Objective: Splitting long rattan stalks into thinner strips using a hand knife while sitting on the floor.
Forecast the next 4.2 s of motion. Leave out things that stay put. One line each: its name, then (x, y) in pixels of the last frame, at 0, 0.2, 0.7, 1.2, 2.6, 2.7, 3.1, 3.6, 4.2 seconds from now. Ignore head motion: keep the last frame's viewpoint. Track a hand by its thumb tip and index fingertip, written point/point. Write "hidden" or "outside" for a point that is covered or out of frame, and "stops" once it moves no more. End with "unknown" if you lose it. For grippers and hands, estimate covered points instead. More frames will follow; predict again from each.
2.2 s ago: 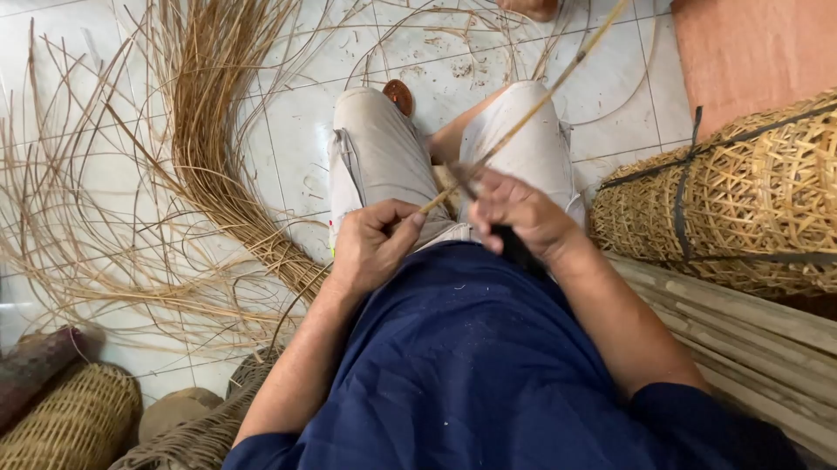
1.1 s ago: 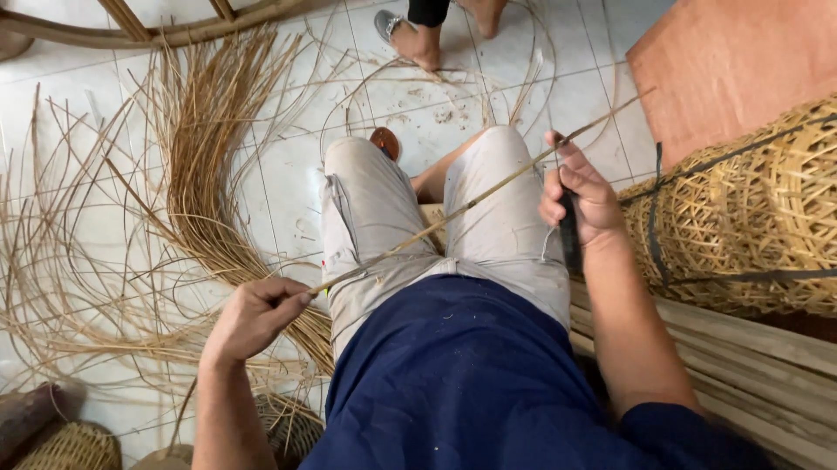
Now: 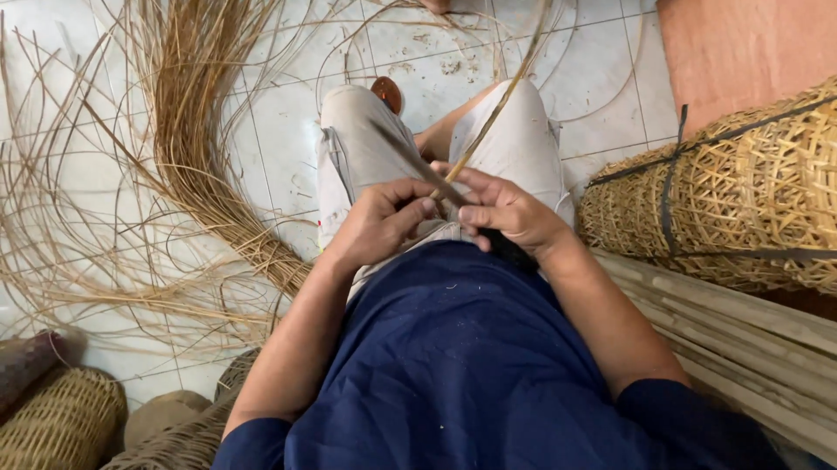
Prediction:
black-handled knife: (455, 197) (442, 212) (444, 204) (450, 211) (457, 208) (485, 212) (520, 172) (467, 206) (458, 208)
long thin rattan strip: (473, 144) (487, 146) (482, 152) (501, 174) (499, 168) (502, 168) (510, 161) (487, 152) (484, 154)
left hand: (434, 206)/(445, 207) (439, 200)/(437, 219) (440, 207)/(440, 208) (425, 214)/(427, 213) (445, 206)/(445, 203) (444, 210)/(443, 205) (436, 214)/(439, 206) (438, 211)/(449, 198) (435, 216)/(449, 207)
right hand: (457, 215)/(431, 160) (449, 232)/(422, 176) (444, 225)/(422, 164) (450, 233)/(424, 188) (472, 234)/(444, 186) (490, 222)/(463, 174) (519, 184)/(500, 133) (476, 225)/(454, 171) (463, 228)/(441, 169)

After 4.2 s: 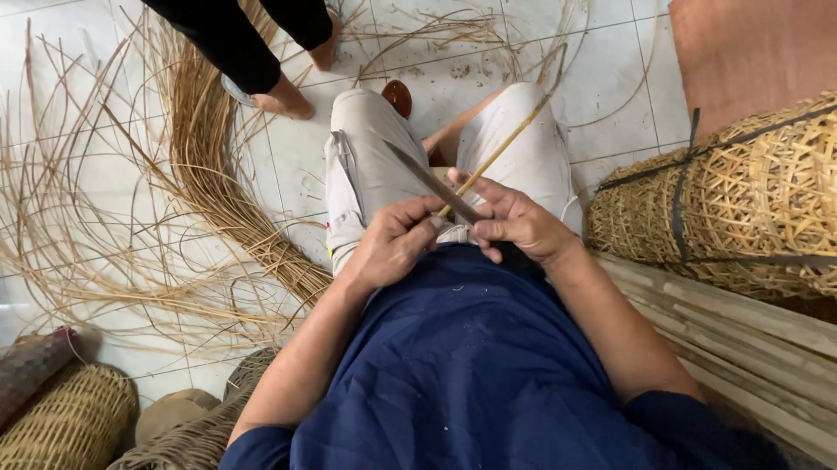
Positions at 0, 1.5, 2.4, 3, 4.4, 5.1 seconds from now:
black-handled knife: (466, 211) (450, 221) (445, 217) (442, 219) stops
long thin rattan strip: (492, 158) (494, 169) (482, 168) (478, 164) (476, 163) (470, 158)
left hand: (443, 219)/(457, 210) (464, 227)/(463, 228) (446, 222)/(442, 234) (451, 223)/(447, 221) (441, 219)/(448, 217) (444, 215)/(445, 216)
right hand: (470, 231)/(449, 172) (459, 244)/(433, 183) (450, 242)/(439, 178) (446, 242)/(431, 178) (442, 243)/(419, 181) (442, 239)/(420, 180)

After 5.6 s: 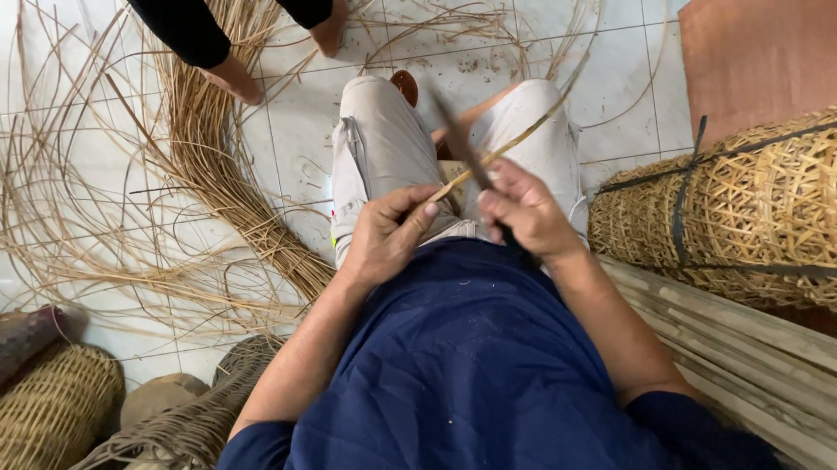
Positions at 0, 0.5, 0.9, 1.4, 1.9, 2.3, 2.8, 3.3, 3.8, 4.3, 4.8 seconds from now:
black-handled knife: (481, 178) (473, 180) (483, 185) (507, 221) (468, 214) (514, 202) (520, 205) (517, 211) (544, 177) (480, 210) (469, 210)
long thin rattan strip: (489, 159) (490, 156) (478, 153) (486, 152) (499, 162) (493, 155) (499, 151) (508, 157) (505, 157) (509, 170) (510, 158)
left hand: (441, 201)/(448, 192) (449, 210)/(454, 194) (458, 219)/(465, 207) (440, 205)/(450, 203) (452, 209)/(457, 212) (439, 208)/(452, 203) (435, 212)/(446, 211) (445, 212)/(457, 209) (433, 215)/(439, 207) (446, 213)/(453, 201) (447, 211)/(458, 214)
right hand: (482, 194)/(468, 172) (450, 201)/(469, 207) (465, 199)/(475, 214) (499, 214)/(473, 178) (471, 238)/(442, 190) (508, 207)/(478, 155) (517, 203)/(501, 156) (516, 202)/(496, 160) (536, 181)/(524, 120) (488, 227)/(463, 179) (473, 231)/(449, 172)

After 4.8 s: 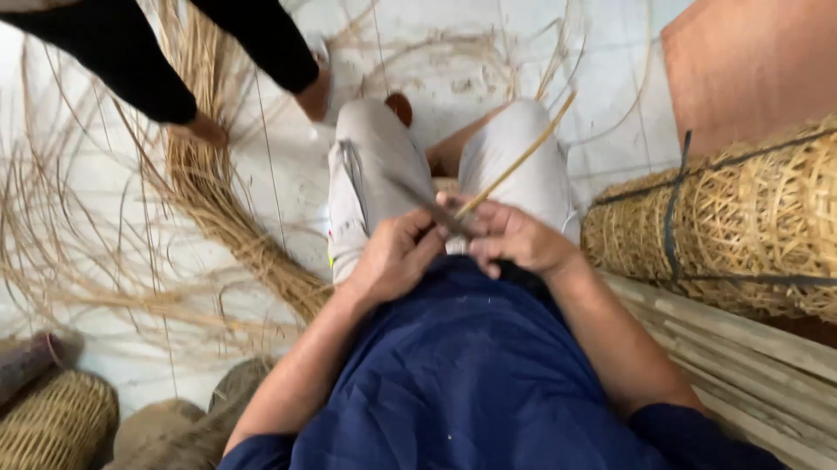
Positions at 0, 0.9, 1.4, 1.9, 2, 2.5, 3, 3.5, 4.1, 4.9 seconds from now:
black-handled knife: (462, 230) (571, 176) (554, 180) (534, 195) (521, 203) (467, 220) (468, 221) (464, 223) (457, 218) (451, 221)
long thin rattan strip: (500, 179) (461, 187) (463, 195) (483, 194) (485, 193) (516, 176) (507, 171) (505, 167) (493, 170) (492, 173)
left hand: (441, 231)/(451, 233) (284, 262)/(275, 276) (297, 291)/(298, 297) (349, 292)/(348, 267) (385, 272)/(379, 223) (468, 216)/(480, 215) (451, 215)/(456, 212) (475, 221)/(472, 230) (460, 221)/(453, 233) (458, 223)/(459, 225)
right hand: (466, 250)/(442, 194) (574, 176)/(557, 130) (554, 183)/(533, 141) (533, 200)/(509, 158) (520, 206)/(496, 167) (474, 244)/(456, 189) (473, 239)/(454, 190) (468, 242)/(450, 188) (457, 240)/(452, 176) (454, 240)/(449, 179)

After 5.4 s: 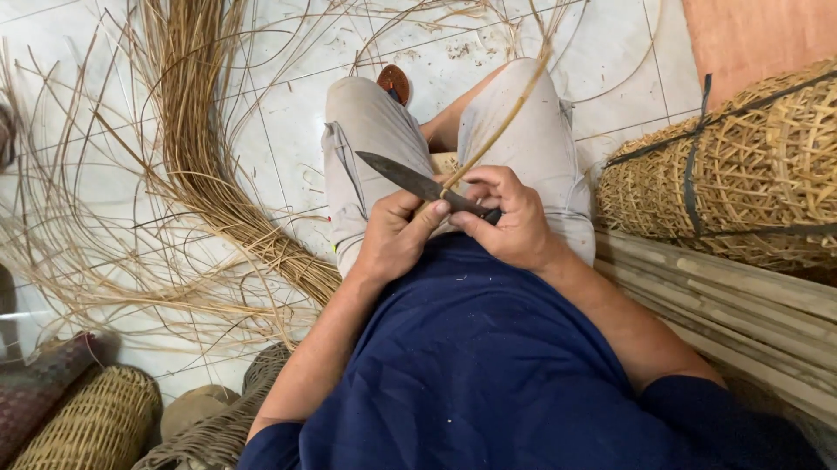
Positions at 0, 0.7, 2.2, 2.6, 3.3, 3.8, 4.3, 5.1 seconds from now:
black-handled knife: (442, 196) (451, 198) (515, 200) (501, 205) (460, 203) (512, 192) (471, 188) (462, 197)
long thin rattan strip: (484, 148) (491, 146) (501, 140) (499, 144) (501, 140) (523, 133) (510, 121) (508, 131)
left hand: (444, 197)/(447, 198) (445, 207)/(462, 185) (435, 203)/(439, 195) (442, 198)/(450, 194) (426, 209)/(434, 213) (432, 213)/(440, 212) (437, 200)/(449, 198) (442, 216)/(448, 198)
right hand: (453, 214)/(467, 174) (467, 221)/(450, 186) (498, 191)/(475, 182) (493, 199)/(465, 159) (467, 223)/(438, 173) (502, 189)/(481, 144) (470, 203)/(446, 149) (466, 215)/(438, 163)

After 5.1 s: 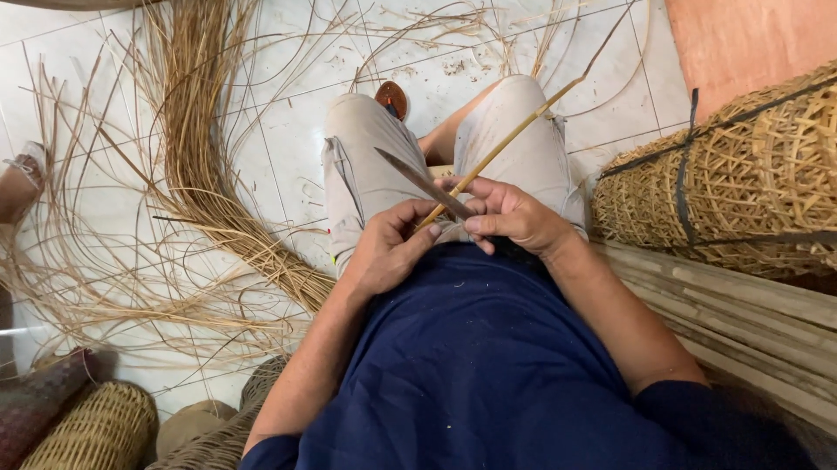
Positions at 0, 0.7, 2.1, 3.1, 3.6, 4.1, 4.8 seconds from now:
black-handled knife: (459, 209) (447, 217) (448, 208) (447, 206) (437, 214) stops
long thin rattan strip: (502, 145) (493, 154) (498, 155) (501, 140) (495, 149) (487, 157) (494, 151)
left hand: (440, 227)/(445, 210) (445, 225)/(449, 215) (431, 219)/(441, 219) (447, 230)/(447, 212) (454, 230)/(447, 225) (452, 227)/(441, 227) (457, 233)/(444, 230)
right hand: (463, 226)/(436, 176) (456, 237)/(426, 185) (454, 229)/(434, 170) (456, 228)/(438, 165) (447, 234)/(426, 174) stops

